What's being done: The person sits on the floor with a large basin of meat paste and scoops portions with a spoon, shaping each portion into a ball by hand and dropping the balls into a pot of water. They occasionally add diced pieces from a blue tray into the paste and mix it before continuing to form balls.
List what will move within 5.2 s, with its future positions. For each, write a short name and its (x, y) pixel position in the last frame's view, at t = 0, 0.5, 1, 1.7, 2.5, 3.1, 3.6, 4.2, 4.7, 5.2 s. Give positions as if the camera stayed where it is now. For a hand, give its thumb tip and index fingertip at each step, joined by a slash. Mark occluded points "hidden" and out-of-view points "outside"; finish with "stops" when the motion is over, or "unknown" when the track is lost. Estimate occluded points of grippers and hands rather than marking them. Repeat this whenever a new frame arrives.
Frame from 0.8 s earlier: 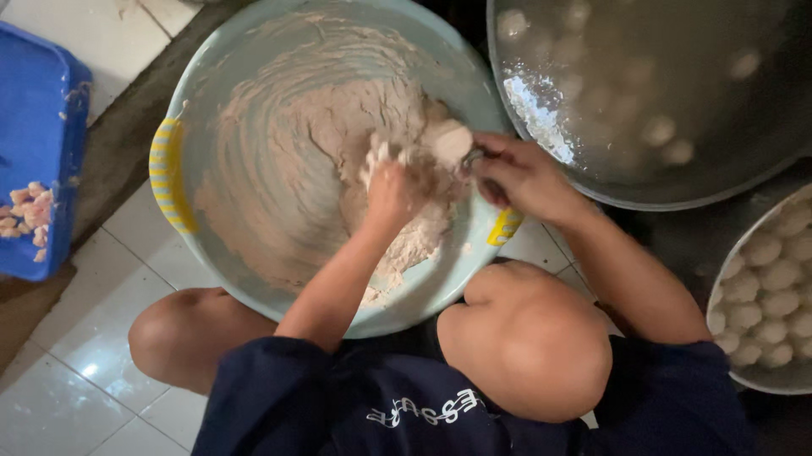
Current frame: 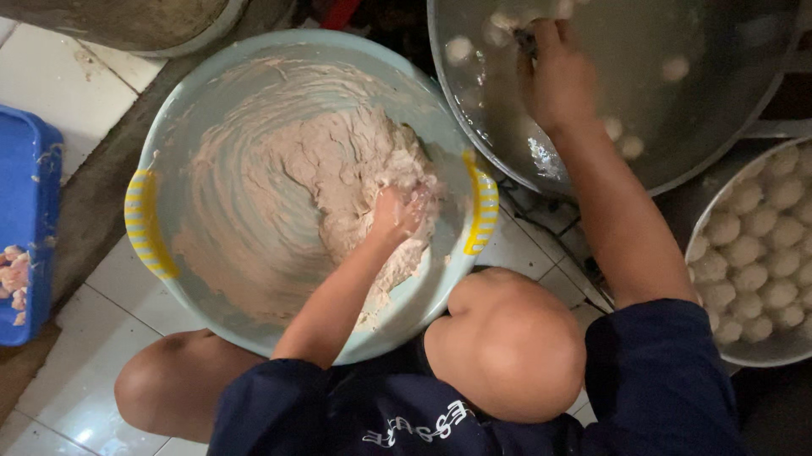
metal scoop spoon: (523, 35) (506, 112) (439, 183) (530, 48) (451, 169) (529, 36) (445, 110) (77, 166) (43, 165) (303, 117)
blue plastic tray: (25, 222) (25, 222) (25, 222) (25, 222) (25, 222) (25, 222) (25, 222) (25, 222) outside (151, 140)
mass of pale meat paste: (368, 196) (367, 195) (356, 188) (363, 189) (353, 192) (369, 179) (330, 218) (364, 206) (360, 208) (360, 226)
pale meatball: hidden (409, 159) (424, 178) hidden hidden hidden hidden hidden hidden hidden
handful of diced pink pieces: (13, 272) (13, 272) (13, 272) (13, 272) (13, 272) (13, 272) (13, 272) (13, 272) (15, 269) (198, 266)
left hand: (433, 194)/(424, 194) (429, 172)/(422, 166) (430, 188)/(426, 172) (422, 179)/(418, 185) (430, 197)/(409, 199) (402, 235)/(388, 231) (293, 198)/(275, 197) (401, 239)/(403, 237) (410, 248)/(418, 236) (404, 305)/(401, 295)
right hand: (524, 53)/(532, 30) (517, 133)/(519, 114) (455, 198)/(444, 167) (532, 77)/(535, 38) (468, 179)/(452, 155) (541, 66)/(541, 27) (425, 150)/(424, 108) (62, 194)/(84, 186) (34, 191)/(39, 191) (281, 150)/(266, 118)

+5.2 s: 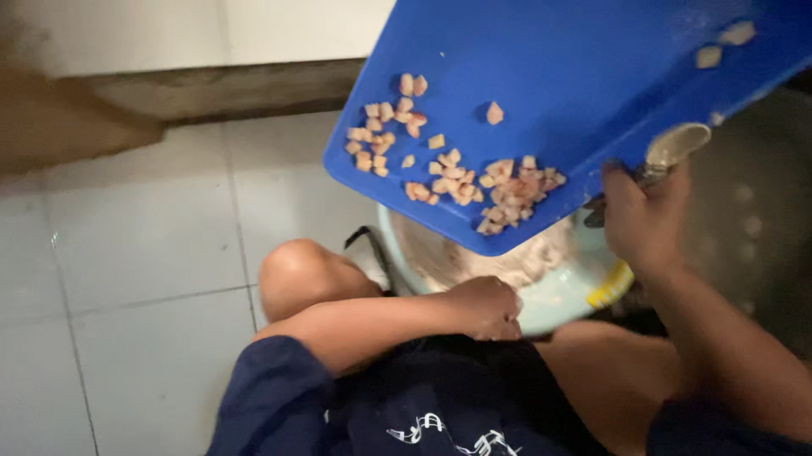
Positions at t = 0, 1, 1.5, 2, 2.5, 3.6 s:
metal scoop spoon: (660, 161) (774, 243) (735, 286) (733, 293) (669, 233) (466, 93)
blue plastic tray: (546, 101) (682, 193) (701, 225) (684, 236) (557, 193) (327, 30)
mass of pale meat paste: (495, 257) (495, 257) (495, 257) (493, 248) hidden (504, 229)
handful of diced pink pieces: (510, 190) (576, 168) (555, 182) hidden hidden hidden
left hand: (514, 327)/(506, 319) (567, 164)/(570, 157) (544, 190)/(548, 184) (547, 249)/(547, 235) (500, 288)/(511, 271) (505, 270)/(504, 263)
right hand: (610, 166)/(621, 144) (727, 238)/(802, 235) (776, 265)/(770, 257) (774, 268)/(773, 262) (625, 236)/(616, 239) (442, 106)/(438, 106)

